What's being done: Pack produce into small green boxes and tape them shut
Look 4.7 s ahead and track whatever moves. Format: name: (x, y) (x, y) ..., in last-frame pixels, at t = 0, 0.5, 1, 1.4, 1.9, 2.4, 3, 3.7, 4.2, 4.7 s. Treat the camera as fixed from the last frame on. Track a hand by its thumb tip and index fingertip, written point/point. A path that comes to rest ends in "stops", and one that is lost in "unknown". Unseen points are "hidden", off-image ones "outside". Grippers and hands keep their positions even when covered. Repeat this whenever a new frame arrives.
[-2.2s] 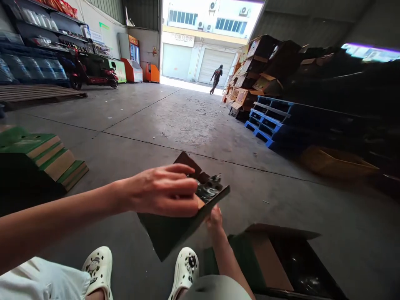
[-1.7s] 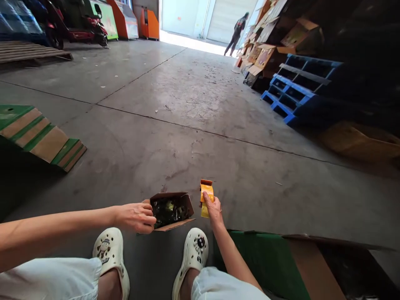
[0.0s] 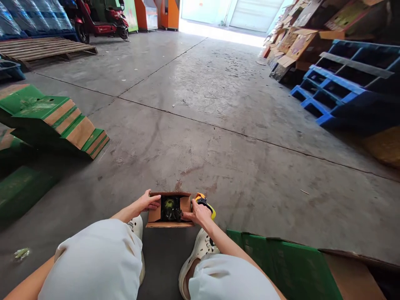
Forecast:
small green cardboard box: (169, 210) (169, 208) (170, 210) (169, 210) (170, 219) (169, 215) (171, 215) (168, 210) stops
yellow-orange tape dispenser with tape roll: (204, 206) (201, 200) (197, 198) (201, 201) (202, 205) (204, 205) (206, 206) (192, 192) stops
left hand: (161, 193)/(152, 191) (174, 222)/(184, 216) (178, 231)/(184, 227) (148, 197)/(154, 187) (153, 215)/(161, 206) (171, 208)/(175, 199) (170, 231)/(180, 204) (169, 238)/(177, 205) (171, 216)/(176, 207) (176, 225)/(176, 194)
right hand: (182, 214)/(191, 206) (198, 201)/(197, 199) (192, 207)/(190, 204) (185, 207)/(192, 203) (185, 214)/(192, 208) (184, 208)/(192, 208) (189, 211)/(192, 206) (183, 207)/(180, 199) (177, 208)/(180, 200) (183, 209)/(183, 196)

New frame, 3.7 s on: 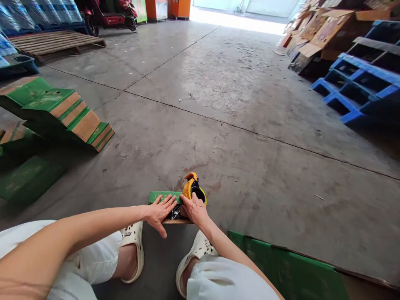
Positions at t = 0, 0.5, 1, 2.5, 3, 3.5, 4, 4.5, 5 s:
yellow-orange tape dispenser with tape roll: (194, 190) (194, 189) (196, 189) (208, 192) (207, 206) (207, 209) (207, 209) (207, 203) (207, 201)
left hand: (168, 234)/(178, 201) (172, 212)/(177, 203) (177, 222)/(178, 191) (183, 221)/(184, 193) (183, 221)/(184, 193) (182, 223)/(185, 194) (183, 223)/(188, 199) stops
right hand: (184, 204)/(182, 196) (178, 205)/(181, 197) (184, 207)/(185, 194) (203, 205)/(197, 199) (193, 209)/(196, 197) (184, 210)/(188, 196) (185, 212)/(187, 199) (199, 205)/(203, 208) (204, 201)/(205, 206)

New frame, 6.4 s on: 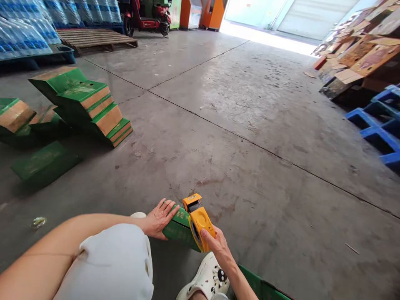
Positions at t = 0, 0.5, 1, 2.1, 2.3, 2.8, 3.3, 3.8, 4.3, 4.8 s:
yellow-orange tape dispenser with tape roll: (199, 222) (181, 219) (177, 218) (173, 222) (172, 219) (171, 219) (169, 217) (169, 217) (176, 222) (174, 221)
left hand: (164, 237)/(178, 206) (167, 236)/(180, 211) (165, 228)/(171, 199) (164, 230)/(172, 203) (165, 221)/(172, 200) (160, 202)/(164, 206) (161, 205)/(162, 206) (159, 204)/(159, 203) (145, 199)/(144, 200) (148, 199)/(148, 201)
right hand: (202, 227)/(196, 227) (184, 228)/(186, 232) (180, 225)/(183, 230) (177, 228)/(183, 233) (176, 226)/(184, 231) (175, 225)/(181, 230) (173, 222)/(177, 228) (173, 223)/(182, 229) (180, 227)/(193, 232) (178, 225)/(189, 230)

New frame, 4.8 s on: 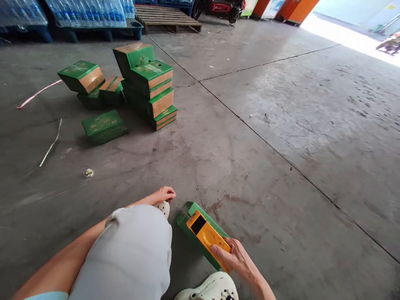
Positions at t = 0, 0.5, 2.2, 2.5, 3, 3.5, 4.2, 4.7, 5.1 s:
small green cardboard box: (201, 235) (201, 235) (209, 240) (210, 242) (208, 236) (213, 241) (212, 243) (213, 250) (215, 251)
yellow-orange tape dispenser with tape roll: (208, 238) hidden (212, 246) (213, 248) (214, 250) (222, 259) (230, 272) (225, 265) (227, 267)
left hand: (177, 197)/(174, 198) (178, 202)/(177, 202) (189, 224)/(191, 204) (183, 250)/(204, 217) (189, 240)/(202, 219) (190, 243)/(207, 223) (190, 247)/(205, 228) (188, 249)/(208, 227) (191, 249)/(213, 229)

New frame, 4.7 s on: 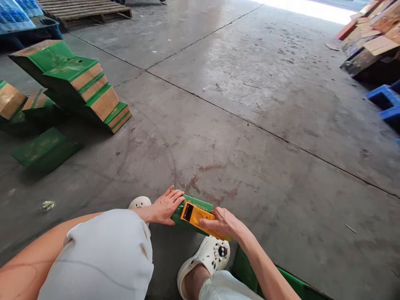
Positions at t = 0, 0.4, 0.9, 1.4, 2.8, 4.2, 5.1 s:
small green cardboard box: (193, 213) (193, 213) (179, 208) (176, 209) (174, 210) (171, 209) (170, 209)
yellow-orange tape dispenser with tape roll: (201, 220) (202, 221) (207, 225) (208, 226) (218, 238) (231, 254) (211, 235)
left hand: (174, 224)/(186, 198) (177, 223)/(190, 197) (166, 214)/(181, 191) (180, 228)/(193, 199) (178, 230)/(196, 215) (184, 235)/(201, 213) (178, 233)/(197, 224)
right hand: (200, 220)/(211, 225) (200, 223)/(210, 229) (207, 227)/(221, 234) (206, 226)/(221, 232) (218, 237)/(231, 246) (229, 252)/(239, 263) (207, 233)/(214, 232)

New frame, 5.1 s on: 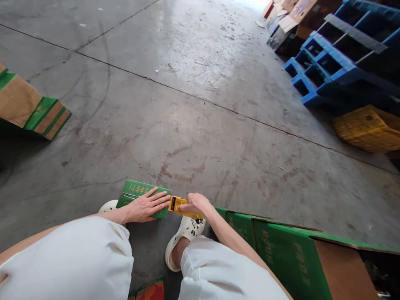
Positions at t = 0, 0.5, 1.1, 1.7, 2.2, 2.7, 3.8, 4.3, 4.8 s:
small green cardboard box: (143, 199) (144, 201) (149, 199) (148, 197) (165, 195) stops
yellow-orange tape dispenser with tape roll: (185, 208) (186, 209) (190, 202) (188, 200) (196, 183) (191, 194) hidden (196, 224) hidden
left hand: (156, 218)/(171, 203) (155, 216)/(169, 199) (137, 210)/(140, 181) (135, 193)/(127, 175) (145, 195)/(144, 194) (170, 164)/(161, 177) (157, 174)/(153, 175) (157, 175)/(155, 177) (161, 181)/(162, 183)
right hand: (181, 207)/(188, 204) (179, 208)/(188, 205) (187, 200)/(193, 204) (184, 198)/(191, 204) (193, 182)/(199, 191) (200, 192)/(194, 202) unknown

